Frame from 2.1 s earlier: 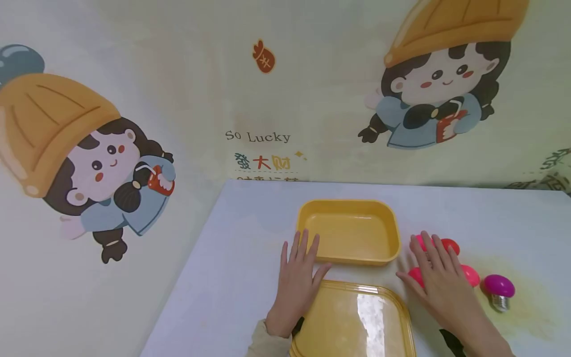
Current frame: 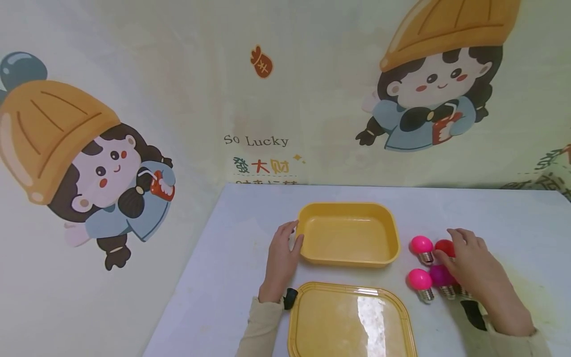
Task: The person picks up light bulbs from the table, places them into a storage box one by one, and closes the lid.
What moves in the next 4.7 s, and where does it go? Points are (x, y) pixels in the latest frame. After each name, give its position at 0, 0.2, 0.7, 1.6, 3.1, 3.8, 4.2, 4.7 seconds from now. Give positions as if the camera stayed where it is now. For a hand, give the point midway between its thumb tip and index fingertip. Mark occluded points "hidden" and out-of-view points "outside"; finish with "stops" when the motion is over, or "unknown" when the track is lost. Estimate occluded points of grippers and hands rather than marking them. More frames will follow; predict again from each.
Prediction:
red light bulb: (444, 250) (444, 250) (444, 250) (445, 249) (434, 233) (409, 227) (400, 224) (388, 221)
right hand: (448, 251) (448, 250) (450, 248) (447, 250) (432, 234) (407, 227) (398, 223) (385, 220)

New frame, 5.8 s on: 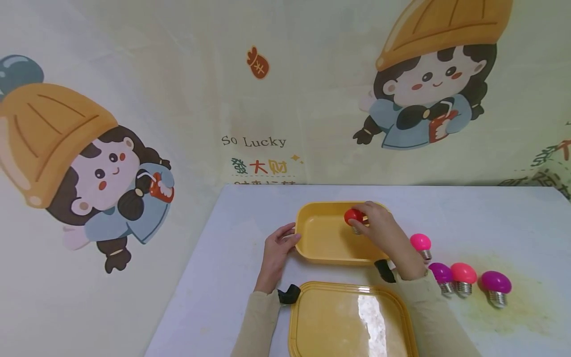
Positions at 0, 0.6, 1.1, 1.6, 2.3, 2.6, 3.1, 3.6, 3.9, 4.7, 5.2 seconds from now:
red light bulb: (354, 219) (342, 218) (334, 217) (329, 216) (320, 217) (317, 220) (314, 222) (310, 225) stops
right hand: (353, 219) (339, 220) (330, 219) (324, 215) (316, 216) (314, 218) (312, 221) (311, 219) (313, 216) (332, 219) (345, 221)

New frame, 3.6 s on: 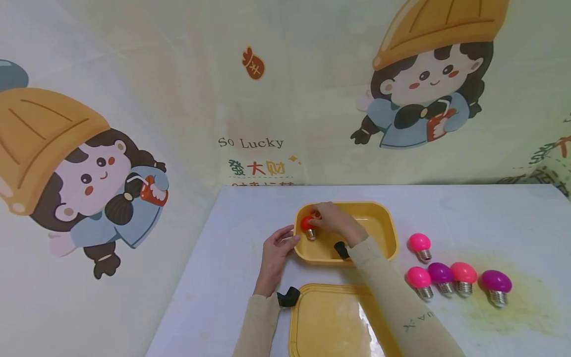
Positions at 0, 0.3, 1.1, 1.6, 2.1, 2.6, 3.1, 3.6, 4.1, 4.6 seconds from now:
right hand: (310, 221) (312, 218) (330, 220) (344, 222) (360, 224) (376, 226) (391, 228) (408, 235) (419, 244) (421, 246)

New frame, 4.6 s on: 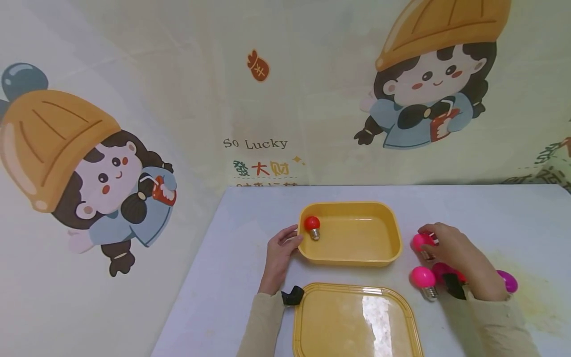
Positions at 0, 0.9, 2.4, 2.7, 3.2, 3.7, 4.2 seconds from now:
pink light bulb: (423, 245) (420, 235) (378, 221) (367, 221) (350, 222) (342, 221) (334, 222)
right hand: (425, 245) (418, 237) (378, 222) (366, 221) (350, 222) (339, 223) (330, 223)

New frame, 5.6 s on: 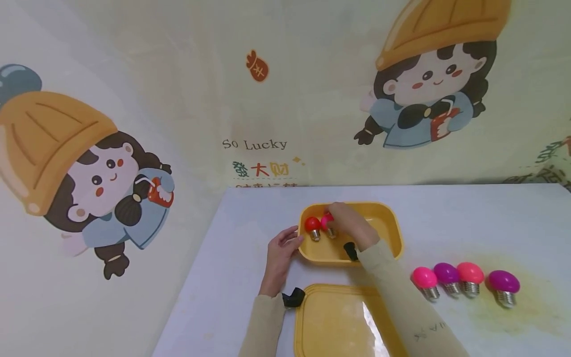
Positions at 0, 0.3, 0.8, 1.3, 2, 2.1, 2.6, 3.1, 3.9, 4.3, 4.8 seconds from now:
pink light bulb: (426, 282) (426, 282) (426, 282) (426, 282) (426, 282) (426, 282) (426, 282) (426, 282) (426, 282) (421, 279) (418, 271)
right hand: (326, 221) (327, 220) (339, 220) (352, 225) (382, 233) (387, 236) (405, 250) (416, 264) (416, 277) (415, 281) (413, 269)

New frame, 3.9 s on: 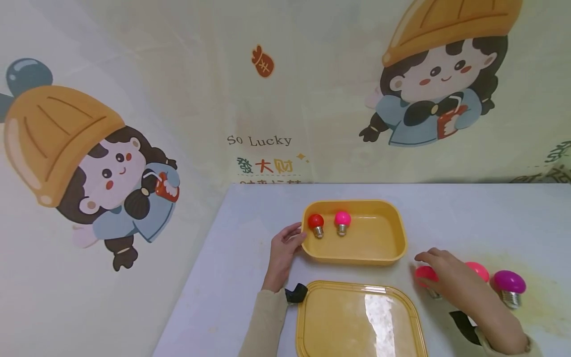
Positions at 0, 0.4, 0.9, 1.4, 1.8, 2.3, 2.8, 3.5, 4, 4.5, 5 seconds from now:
pink light bulb: (427, 279) (426, 278) (423, 269) (421, 258) (413, 246) (397, 236) (382, 225) (366, 220) (359, 219) (351, 220) (349, 221)
right hand: (420, 276) (419, 280) (417, 267) (416, 256) (407, 246) (393, 234) (379, 223) (362, 218) (354, 219) (348, 220) (344, 220)

